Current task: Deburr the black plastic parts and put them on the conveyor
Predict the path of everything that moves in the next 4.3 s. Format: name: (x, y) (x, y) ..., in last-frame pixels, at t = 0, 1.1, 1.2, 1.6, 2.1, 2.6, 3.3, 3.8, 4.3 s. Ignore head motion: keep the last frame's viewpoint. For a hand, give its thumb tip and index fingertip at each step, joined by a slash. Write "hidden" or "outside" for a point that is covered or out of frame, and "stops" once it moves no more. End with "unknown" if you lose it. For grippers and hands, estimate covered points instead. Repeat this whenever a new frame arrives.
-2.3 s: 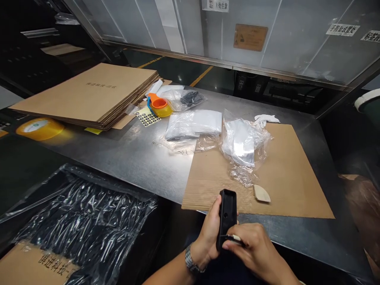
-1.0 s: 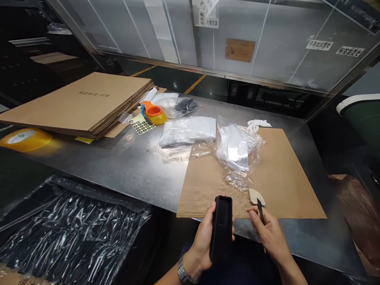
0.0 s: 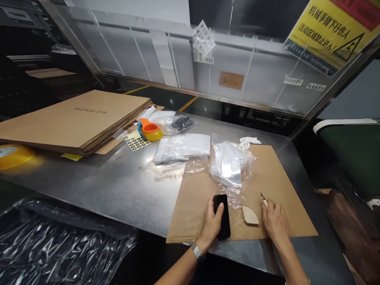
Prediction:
black plastic housing: (222, 216) (225, 216) (225, 216) (225, 216) (225, 216) (225, 216) (225, 216) (217, 240) (216, 240)
cream-handled utility knife: (268, 208) hidden hidden hidden (285, 243) stops
small clear plastic bag: hidden hidden hidden hidden (239, 187) (242, 193) (213, 188) (204, 199) (205, 213)
left hand: (223, 203)/(221, 198) (222, 195)/(228, 185) (222, 195)/(228, 189) (224, 192)/(229, 185) (232, 188)/(238, 176) (240, 178)/(240, 183) (199, 189)/(204, 183) (200, 209)/(206, 207) (208, 226)/(211, 230)
right hand: (266, 207)/(267, 204) (230, 181)/(231, 176) (231, 179)/(232, 175) (230, 181)/(230, 177) (233, 174)/(234, 171) (236, 178)/(239, 181) (233, 202)/(231, 204) (224, 238)/(225, 248) (221, 238)/(221, 239)

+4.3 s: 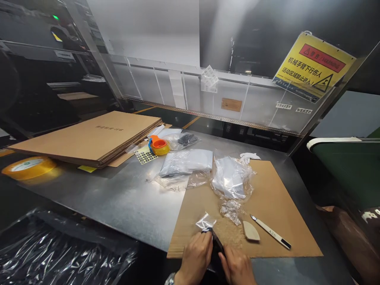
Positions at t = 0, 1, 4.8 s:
black plastic housing: (217, 255) (211, 242) hidden
small clear plastic bag: (206, 226) (204, 236) hidden
left hand: (209, 240)/(212, 245) (219, 250)/(223, 253) (227, 235)/(225, 218)
right hand: (222, 253)/(221, 257) (224, 247)/(222, 235) (240, 231)/(243, 218)

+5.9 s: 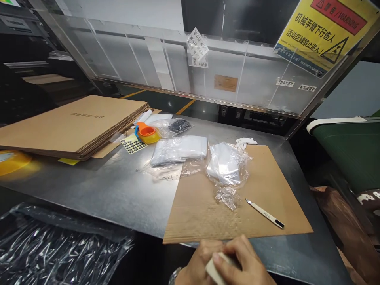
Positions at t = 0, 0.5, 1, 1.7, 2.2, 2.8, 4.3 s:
black plastic housing: hidden (214, 255) (209, 243) (212, 249) (210, 246) (215, 245) (210, 254)
beige wedge-shaped polishing pad: (218, 268) (226, 244) (236, 248) (212, 254) (210, 271) (247, 221) (250, 218)
left hand: (232, 275)/(226, 281) (219, 267)/(220, 223) (200, 213)/(213, 207) (202, 218)/(220, 216) (206, 216)/(213, 227) (225, 248)/(219, 221) (209, 224)/(215, 215)
right hand: (226, 271)/(217, 249) (229, 261)/(219, 228) (238, 260)/(234, 236) (214, 264)/(209, 246) outside/(207, 268) (245, 225)/(242, 213) (258, 211)/(257, 209)

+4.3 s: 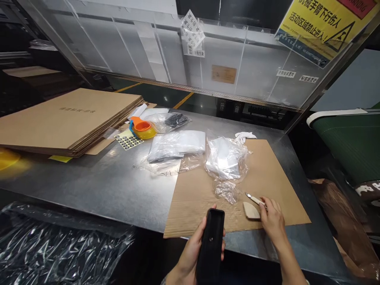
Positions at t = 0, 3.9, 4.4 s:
black plastic housing: (211, 245) (182, 226) (192, 221)
cream-handled utility knife: (262, 204) (220, 254) outside
left hand: (210, 217)/(215, 208) (161, 217)/(166, 198) (178, 207)/(194, 205)
right hand: (259, 203)/(257, 201) (215, 258)/(209, 253) (200, 263)/(198, 269)

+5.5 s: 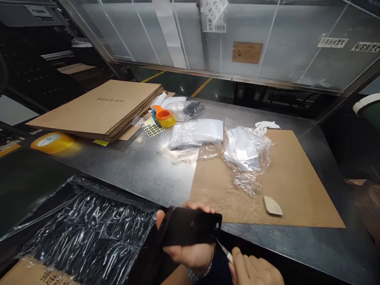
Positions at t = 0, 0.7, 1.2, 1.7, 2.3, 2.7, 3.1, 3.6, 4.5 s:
black plastic housing: (190, 227) (188, 237) (188, 238) (194, 218) (208, 215) (209, 217) (211, 218) (217, 215) (219, 213)
cream-handled utility knife: hidden hidden hidden hidden (248, 248) (249, 249) (251, 247) (253, 248) (247, 261)
left hand: (165, 244)/(159, 211) (164, 219)/(181, 197) (156, 248)/(162, 216) (170, 216)/(171, 195) (191, 201)/(197, 184) (192, 202)/(197, 185) (194, 202)/(197, 185) (204, 194)/(208, 183) (208, 191)/(213, 180)

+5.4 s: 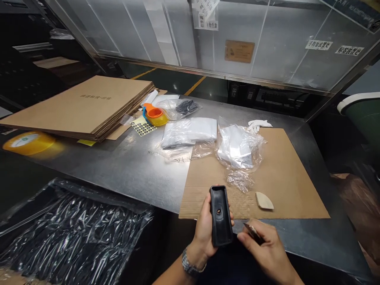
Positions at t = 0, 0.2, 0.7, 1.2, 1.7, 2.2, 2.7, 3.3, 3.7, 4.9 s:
black plastic housing: (220, 216) (227, 223) (231, 230) (236, 247) (236, 246) (234, 236) (229, 232) (242, 227) (238, 212) (238, 237)
cream-handled utility knife: (255, 234) (239, 240) (238, 232) (250, 214) (254, 208) (250, 213) (250, 237) (269, 216) (268, 232) (250, 230)
left hand: (213, 194)/(229, 204) (221, 198)/(233, 211) (228, 205)/(239, 216) (228, 213)/(251, 244) (229, 212)/(250, 238) (228, 210)/(229, 200) (222, 203)/(243, 219) (242, 222)/(240, 201) (213, 201)/(229, 202) (235, 226)/(233, 214)
right hand: (238, 233)/(252, 246) (227, 245)/(239, 251) (229, 231)/(239, 240) (240, 214)/(235, 214) (243, 204)/(244, 215) (238, 212)/(235, 217) (242, 257)/(236, 216) (255, 219)/(254, 199) (251, 229)/(248, 223) (251, 235)/(245, 222)

